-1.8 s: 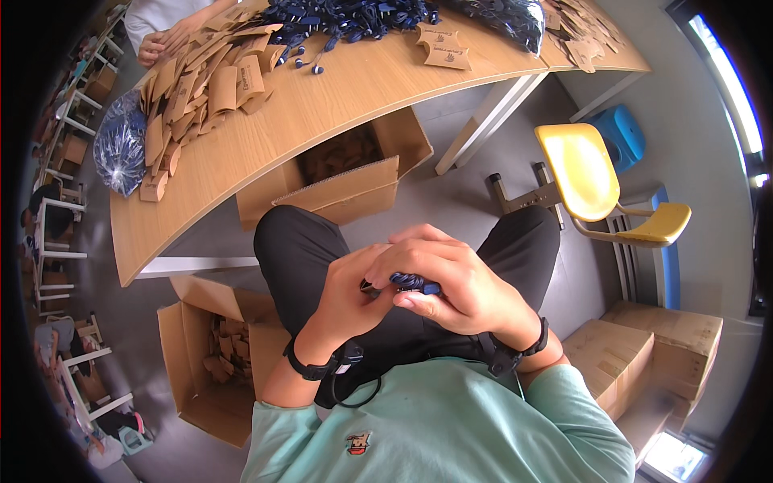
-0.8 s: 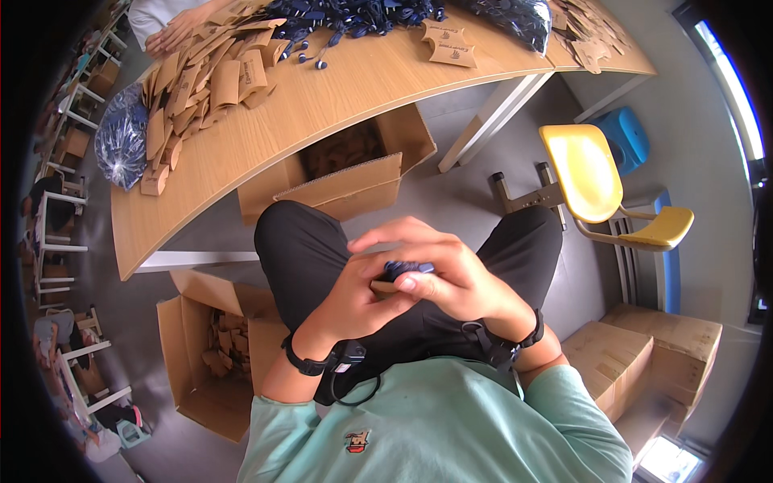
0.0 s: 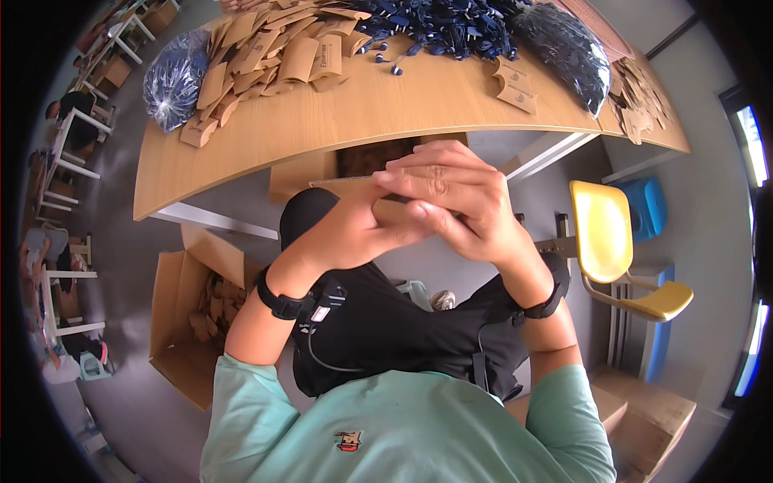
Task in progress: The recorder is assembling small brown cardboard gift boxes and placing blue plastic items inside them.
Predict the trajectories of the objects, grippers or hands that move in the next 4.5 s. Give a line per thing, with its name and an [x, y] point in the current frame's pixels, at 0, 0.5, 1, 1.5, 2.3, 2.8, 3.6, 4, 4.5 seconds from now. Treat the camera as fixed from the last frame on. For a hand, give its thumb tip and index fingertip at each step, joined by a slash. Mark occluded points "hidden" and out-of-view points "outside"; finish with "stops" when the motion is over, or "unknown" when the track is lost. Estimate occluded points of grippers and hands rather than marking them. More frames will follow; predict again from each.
small brown cardboard pillow box: [393, 211] [382, 135] [358, 90] [361, 98] [358, 96] [358, 93] [361, 105] [364, 101] [368, 102]
left hand: [428, 235]/[436, 209] [418, 157]/[419, 142] [385, 94]/[388, 100] [394, 108]/[394, 104] [388, 103]/[396, 95] [386, 105]/[386, 104] [381, 114]/[395, 104] [384, 111]/[395, 104] [386, 108]/[393, 89]
right hand: [410, 205]/[391, 185] [401, 110]/[382, 96] [357, 76]/[346, 69] [358, 80]/[344, 73] [374, 99]/[363, 87] [377, 94]/[382, 83] [369, 105]/[365, 92] [368, 110]/[365, 94] [365, 108]/[363, 76]

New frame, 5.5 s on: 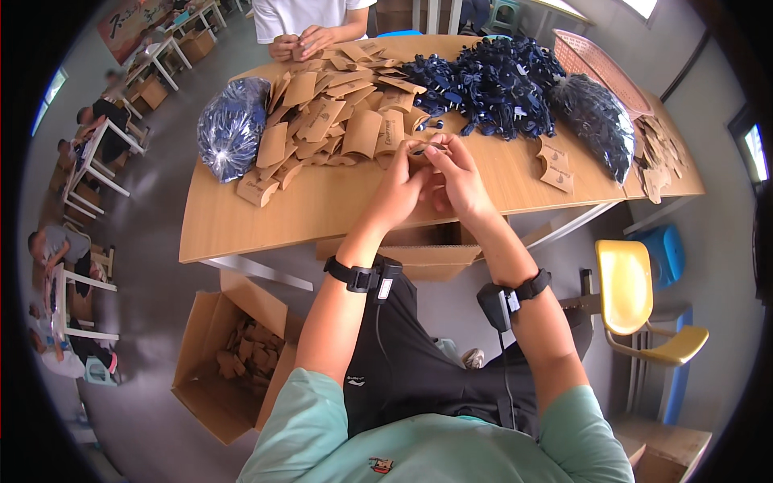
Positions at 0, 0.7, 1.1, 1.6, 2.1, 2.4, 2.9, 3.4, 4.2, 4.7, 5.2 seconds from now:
small brown cardboard pillow box: [422, 159] [419, 157] [417, 155] [423, 153] [489, 261] [518, 298] [523, 300] [513, 302] [471, 323] [475, 306] [476, 305]
left hand: [427, 166]/[428, 149] [408, 152]/[419, 142] [403, 154]/[420, 143] [411, 158]/[421, 140] [487, 258]/[480, 219] [514, 304]/[519, 297] [527, 301]/[535, 305] [514, 305]/[520, 308] [453, 335]/[461, 324] [466, 337]/[488, 297] [465, 337]/[486, 300]
right hand: [429, 146]/[428, 146] [429, 144]/[416, 144] [426, 148]/[411, 148] [429, 146]/[415, 137] [476, 307]/[485, 219] [504, 327]/[497, 264] [507, 306]/[508, 269] [495, 319]/[489, 287] [468, 352]/[453, 337] [463, 331]/[444, 294] [467, 332]/[448, 292]

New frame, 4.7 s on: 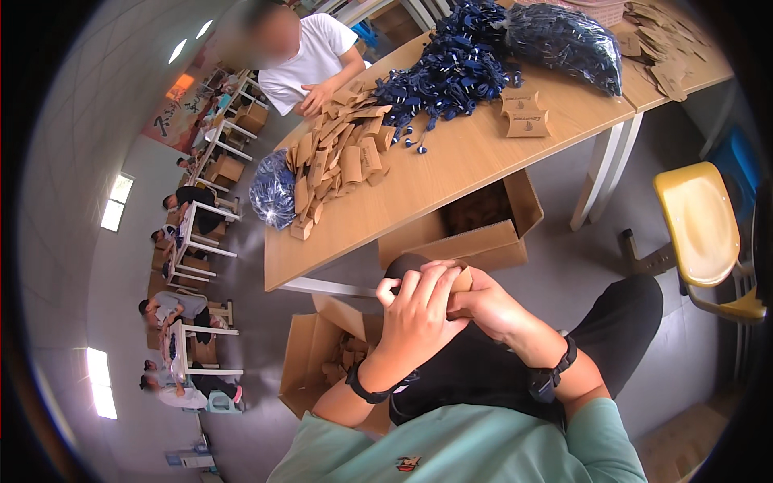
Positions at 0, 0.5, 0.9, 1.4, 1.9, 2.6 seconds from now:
small brown cardboard pillow box: [458, 283] [456, 281] [435, 296] [433, 296] [431, 297] [454, 305]
left hand: [462, 314]/[458, 271] [459, 314]/[456, 274] [431, 328]/[433, 259] [417, 281]/[450, 270] [431, 286]/[456, 263] [464, 294]/[462, 257]
right hand: [446, 307]/[425, 276] [447, 307]/[426, 273] [459, 272]/[451, 274] [454, 283]/[453, 272] [457, 282]/[459, 240] [468, 286]/[469, 275]

